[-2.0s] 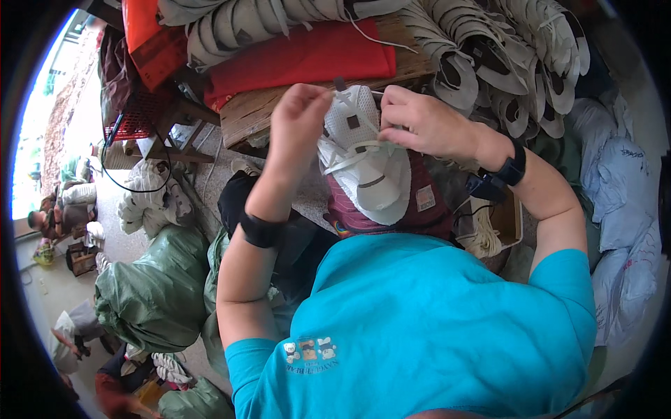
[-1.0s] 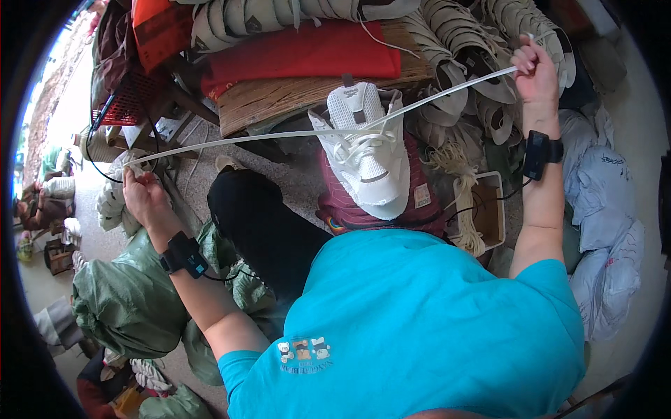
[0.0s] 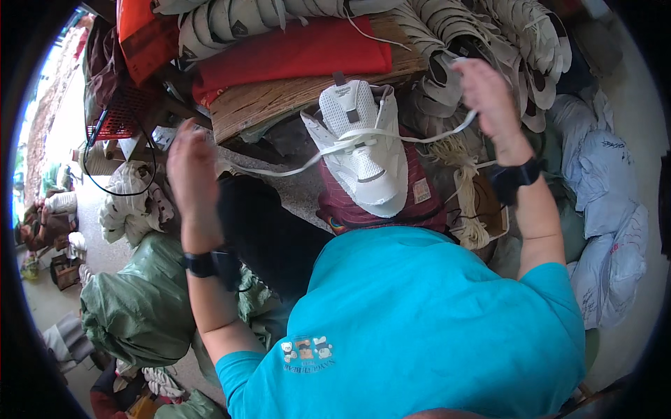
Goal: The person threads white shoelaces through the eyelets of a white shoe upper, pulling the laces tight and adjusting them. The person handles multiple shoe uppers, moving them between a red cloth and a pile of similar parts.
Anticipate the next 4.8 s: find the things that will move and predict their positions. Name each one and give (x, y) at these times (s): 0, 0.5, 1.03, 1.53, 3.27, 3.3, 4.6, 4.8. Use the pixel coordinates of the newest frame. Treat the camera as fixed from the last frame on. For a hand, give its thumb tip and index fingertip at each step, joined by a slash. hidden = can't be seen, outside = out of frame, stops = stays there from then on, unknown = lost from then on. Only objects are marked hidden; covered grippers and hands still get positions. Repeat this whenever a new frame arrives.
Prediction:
left hand: (188, 132)/(191, 119) (312, 142)/(320, 142) (320, 150)/(326, 156) (321, 140)/(317, 134) (340, 129)/(337, 123) (341, 129)/(338, 123) (326, 135)/(328, 126) (334, 137)/(332, 129)
right hand: (465, 69)/(454, 67) (389, 126)/(387, 130) (385, 121)/(393, 126) (387, 122)/(380, 107) (367, 116)/(363, 110) (367, 117)/(364, 111) (289, 84)/(286, 84) (299, 87)/(292, 84)

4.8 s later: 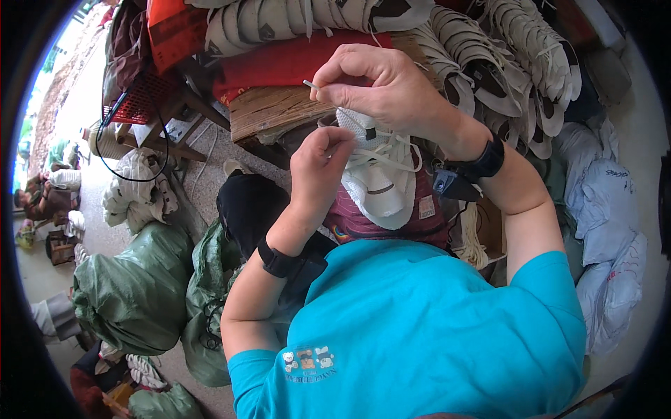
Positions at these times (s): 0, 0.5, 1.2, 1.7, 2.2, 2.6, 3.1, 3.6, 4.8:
white shoe upper: (377, 168) (378, 140) (376, 143) (386, 144) (381, 169) stops
white shoelace: (377, 154) (384, 143) (383, 147) (392, 145) (376, 159) (375, 153) (368, 149) stops
left hand: (349, 146)/(348, 139) (350, 145)/(347, 140) (348, 143)/(346, 138) (362, 140)/(362, 135) (356, 130)/(354, 120) (338, 132)/(336, 127) (258, 122)/(255, 123) (333, 163)/(334, 147) (348, 144)/(338, 156)
right hand: (325, 94)/(319, 90) (376, 217)/(371, 215) (373, 212)/(368, 213) (368, 212)/(362, 209) (386, 128)/(387, 122) (425, 92)/(431, 91) (477, 73)/(482, 81) (393, 153)/(398, 141) (385, 127)/(389, 118)

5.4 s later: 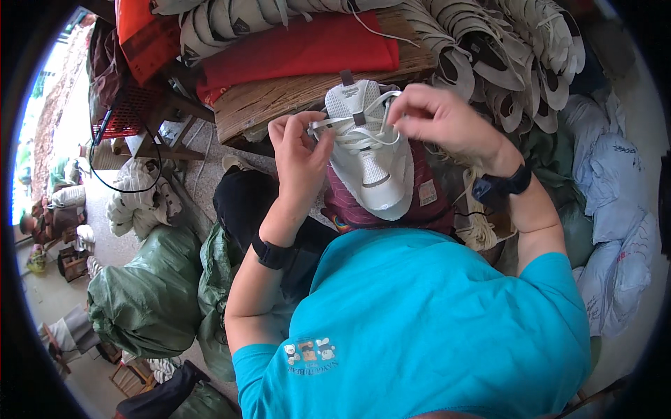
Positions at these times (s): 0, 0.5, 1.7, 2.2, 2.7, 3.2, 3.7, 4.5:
left hand: (329, 134)/(320, 120) (333, 130)/(324, 127) (278, 130)/(294, 149) (237, 135)/(251, 133) (187, 170)/(191, 157) (154, 185)/(154, 171) (230, 149)/(225, 130) (318, 138)/(323, 146)
right hand: (400, 130)/(395, 118) (381, 126)/(394, 140) (409, 135)/(401, 132) (368, 128)/(373, 129) (401, 110)/(397, 114) (439, 140)/(438, 153) (499, 104)/(492, 96) (402, 112)/(399, 110)

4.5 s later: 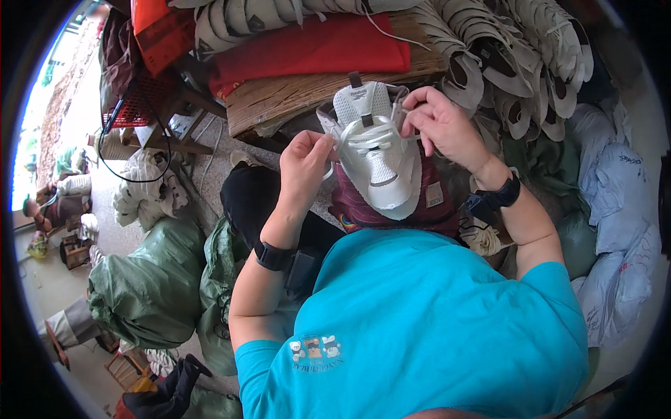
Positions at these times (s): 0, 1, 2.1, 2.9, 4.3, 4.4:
left hand: (329, 136)/(332, 144) (330, 128)/(326, 110) (339, 85)/(345, 88) (269, 81)/(289, 87) (324, 127)/(321, 107) (323, 125)/(322, 106)
right hand: (412, 114)/(409, 111) (410, 115)/(399, 102) (378, 81)/(378, 90) (366, 64)/(354, 71) (408, 105)/(399, 94) (408, 105)/(398, 92)

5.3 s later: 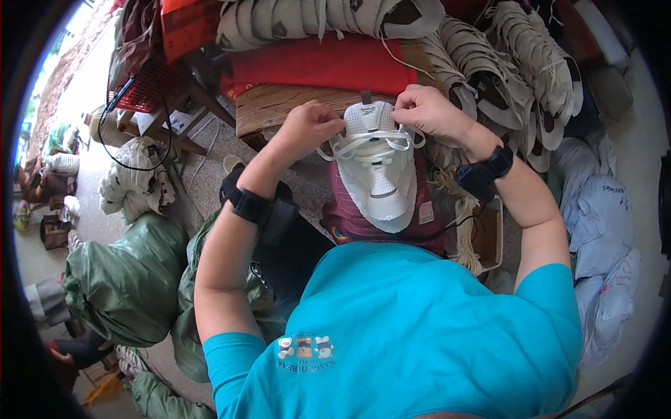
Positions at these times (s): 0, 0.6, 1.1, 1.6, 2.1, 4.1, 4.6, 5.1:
white shoe upper: (377, 169) (380, 167) (421, 179) outside outside outside outside outside
white shoelace: (372, 145) (374, 143) (383, 204) (455, 23) outside hidden hidden hidden
white shoe upper: hidden hidden hidden hidden hidden (238, 251) (155, 146) (328, 54)
white shoe upper: hidden hidden hidden hidden hidden (263, 262) (192, 205) (297, 135)
left hand: (344, 124)/(335, 127) (338, 118)/(334, 110) (365, 151)/(361, 95) (316, 14)/(295, 9) (346, 7)/(347, 2) (246, 278)/(243, 275) (176, 227)/(160, 213) (255, 136)/(264, 118)
right hand: (393, 117)/(399, 116) (392, 116)/(382, 112) (441, 103)/(371, 138) (546, 48)/outside outside outside (353, 24)/(352, 1) (362, 129)/(335, 117)

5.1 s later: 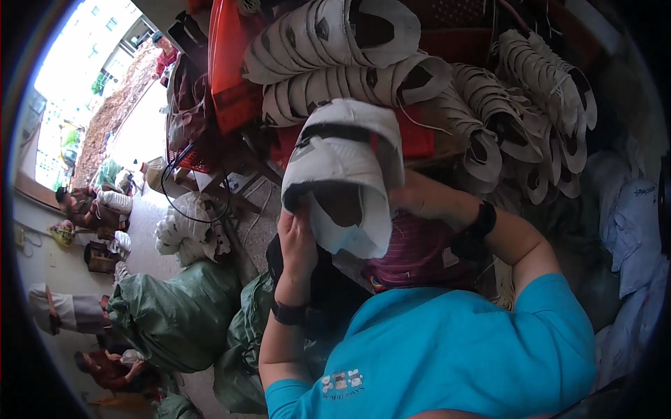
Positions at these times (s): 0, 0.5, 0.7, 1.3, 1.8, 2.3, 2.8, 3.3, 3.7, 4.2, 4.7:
white shoe upper: (351, 131) (432, 144) (435, 147) (464, 129) (412, 172) (401, 205) (413, 210) (412, 216) (406, 215) stops
white shoe upper: (335, 199) (339, 235) (353, 216) (295, 224) (360, 245) hidden hidden hidden hidden hidden hidden
left hand: (302, 200)/(308, 186) (308, 227)/(321, 199) (319, 226)/(325, 195) (295, 222)/(298, 213) (347, 243)/(334, 223) (395, 195)/(358, 170) (420, 219)/(379, 179) (415, 220)/(382, 186) (412, 228)/(377, 195) (406, 229)/(372, 197) (404, 228)/(370, 199)
right hand: (380, 192)/(362, 183) (453, 134)/(432, 138) (457, 149)/(452, 149) (485, 108)/(485, 123) (396, 211)/(431, 152) (422, 158)/(427, 139) (421, 165)/(412, 152) (427, 164)/(416, 165) (440, 237)/(442, 239) (452, 244)/(450, 251) (501, 256)/(505, 258)

